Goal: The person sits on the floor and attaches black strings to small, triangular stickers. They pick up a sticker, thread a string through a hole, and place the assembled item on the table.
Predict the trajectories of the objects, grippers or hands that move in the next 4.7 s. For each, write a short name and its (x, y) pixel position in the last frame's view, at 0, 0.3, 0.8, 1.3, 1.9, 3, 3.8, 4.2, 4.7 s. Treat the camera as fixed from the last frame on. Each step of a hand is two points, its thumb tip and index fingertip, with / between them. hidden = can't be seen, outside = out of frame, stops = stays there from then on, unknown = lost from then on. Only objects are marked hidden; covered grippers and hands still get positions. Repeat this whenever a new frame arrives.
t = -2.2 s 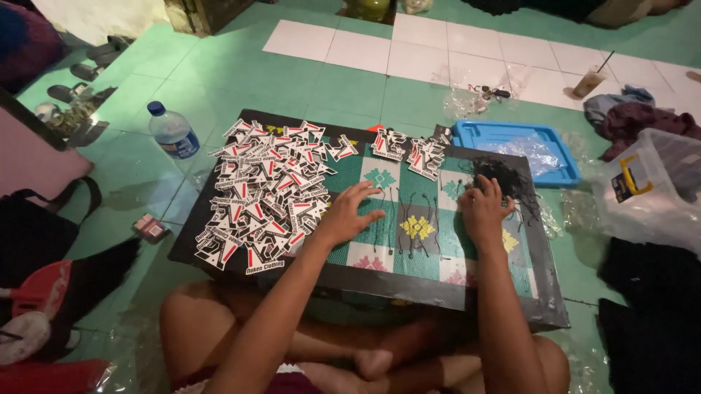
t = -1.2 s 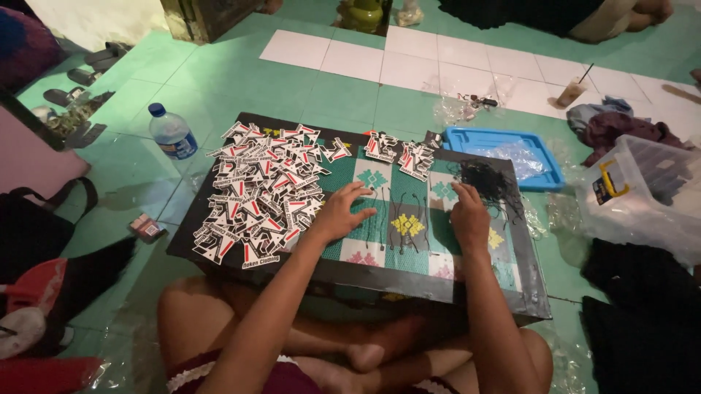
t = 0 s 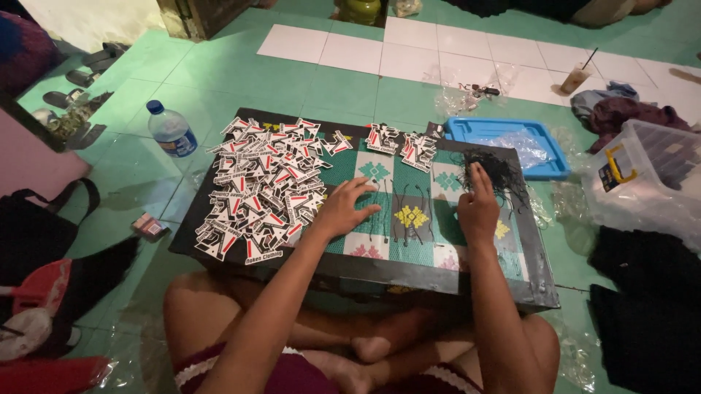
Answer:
left hand: (383, 209)/(377, 191) (382, 207)/(375, 189) (381, 206)/(375, 189) (383, 205)/(375, 190) (382, 204)/(377, 189) (391, 215)/(404, 203) (389, 209)/(391, 200) (381, 203)/(379, 192) (381, 203)/(379, 190)
right hand: (470, 196)/(471, 163) (479, 196)/(496, 162) (476, 225)/(468, 189) (467, 215)/(448, 197) (457, 206)/(448, 183) (439, 218)/(425, 195) (438, 216)/(429, 189) (456, 202)/(451, 185) (488, 204)/(483, 187)

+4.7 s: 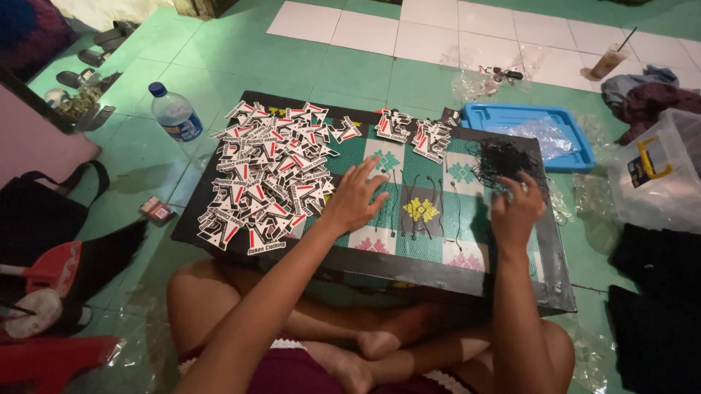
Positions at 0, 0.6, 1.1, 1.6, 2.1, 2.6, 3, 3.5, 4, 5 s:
black string with locking ends: hidden hidden hidden hidden hidden hidden (501, 175) (539, 167) (522, 234) (483, 217)
left hand: (388, 194)/(386, 180) (387, 194)/(385, 184) (386, 193)/(385, 185) (384, 191)/(385, 186) stops
right hand: (503, 198)/(499, 180) (478, 191)/(484, 175) (478, 194)/(486, 178) (482, 187)/(488, 170) (486, 172)/(489, 171) (480, 176)/(481, 173) (517, 163)/(517, 161) (578, 148)/(576, 148) (535, 207)/(528, 209) (472, 186)/(469, 182)

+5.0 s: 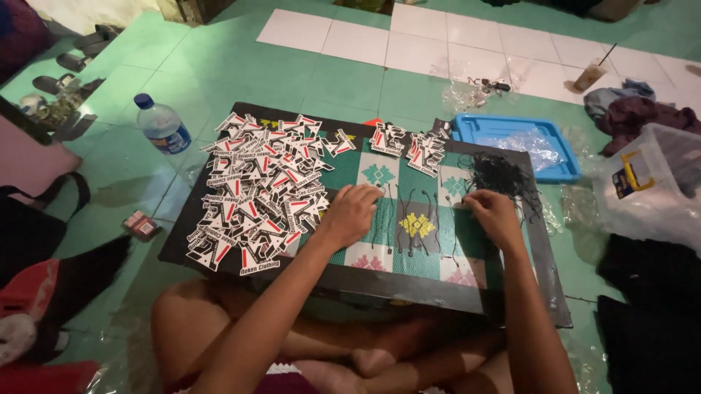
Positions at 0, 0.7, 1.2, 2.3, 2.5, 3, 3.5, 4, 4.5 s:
left hand: (375, 206)/(383, 195) (381, 191)/(383, 158) (381, 156)/(380, 145) (377, 165)/(376, 156) (378, 165)/(377, 156) stops
right hand: (468, 200)/(465, 197) (489, 179)/(488, 172) (489, 165)/(489, 153) (459, 198)/(473, 182) (461, 197)/(469, 184) (442, 189)/(451, 180) (430, 186)/(440, 182) (419, 193)/(411, 185) (412, 192)/(394, 180)

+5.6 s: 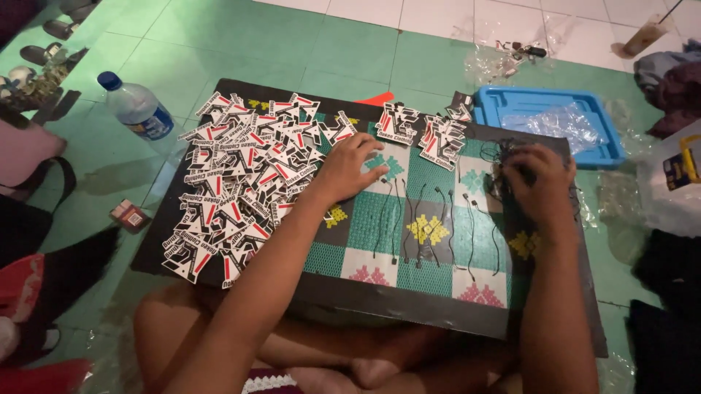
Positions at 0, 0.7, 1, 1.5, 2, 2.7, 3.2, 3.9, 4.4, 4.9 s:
black string with locking ends: hidden hidden hidden (522, 156) (551, 151) (537, 181) (429, 264) (366, 223) (367, 215) (367, 215)
left hand: (388, 170)/(383, 150) (388, 170)/(382, 149) (389, 173)/(384, 150) (388, 170)/(383, 150) (387, 167)/(382, 148) (377, 159)/(383, 147) (361, 150)/(379, 145) (361, 155)/(380, 146) (372, 156)/(380, 145) (380, 179)/(377, 178)
right hand: (504, 173)/(508, 165) (513, 143)/(513, 139) (506, 150)/(511, 147) (527, 135)/(536, 133) (569, 119)/(575, 113) (545, 141)/(541, 135) (432, 253)/(427, 254) (372, 186)/(369, 184) (412, 169)/(404, 159) (534, 159)/(533, 150)

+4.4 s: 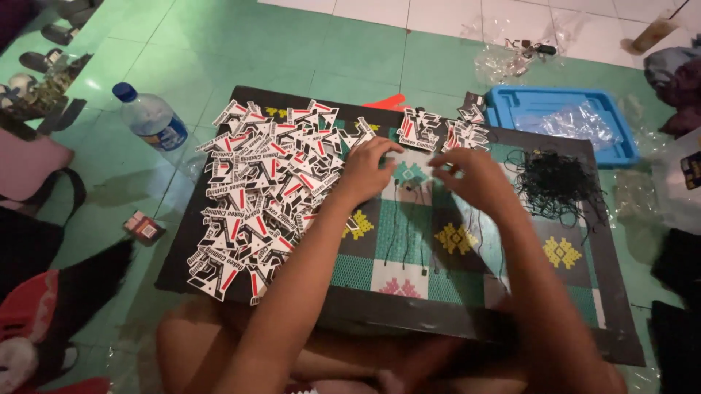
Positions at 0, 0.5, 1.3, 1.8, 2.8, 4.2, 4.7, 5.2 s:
black string with locking ends: hidden hidden hidden hidden (562, 176) (571, 176) (610, 176) (546, 225)
left hand: (395, 164)/(403, 153) (406, 189)/(403, 187) (410, 184)/(398, 184) (395, 154)/(385, 157) (397, 156)/(388, 156) (386, 147)/(390, 139) (390, 148)/(394, 142) (396, 156)/(392, 148)
right hand: (438, 177)/(429, 168) (563, 165)/(561, 156) (559, 165)/(562, 156) (556, 171)/(559, 167) (576, 163)/(597, 146) (597, 149)/(596, 151) (681, 134)/(677, 126) (537, 205)/(542, 204)

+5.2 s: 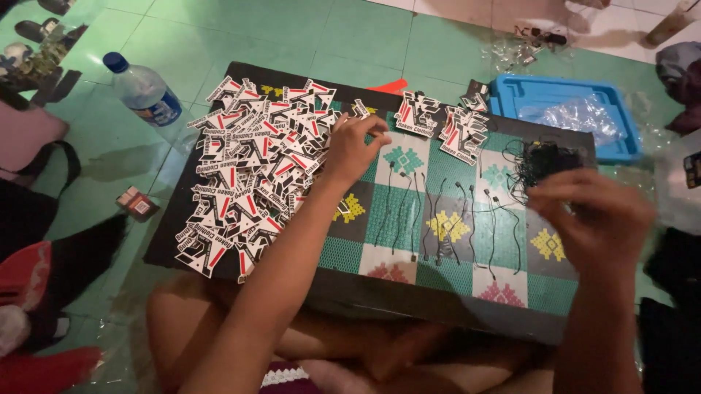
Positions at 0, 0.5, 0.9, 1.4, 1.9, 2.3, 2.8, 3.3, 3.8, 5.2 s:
black string with locking ends: (537, 213) (551, 295) (526, 284) (450, 273) (398, 230) (379, 197) stops
left hand: (392, 139)/(388, 130) (395, 137)/(386, 138) (394, 132)/(383, 138) (389, 126)/(381, 134) (387, 121)/(378, 129) (385, 118)/(381, 133) (391, 133)/(380, 135) (389, 135)/(382, 127) (390, 132)/(383, 128) (393, 128)/(384, 130)
right hand: (528, 192)/(534, 191) (571, 274)/(578, 280) (541, 259)/(540, 261) (463, 255)/(459, 259) (410, 197)/(394, 195) (396, 159)/(388, 159) (476, 160)/(471, 153) (515, 188)/(513, 181) (502, 184)/(513, 186) (451, 180)/(438, 175)

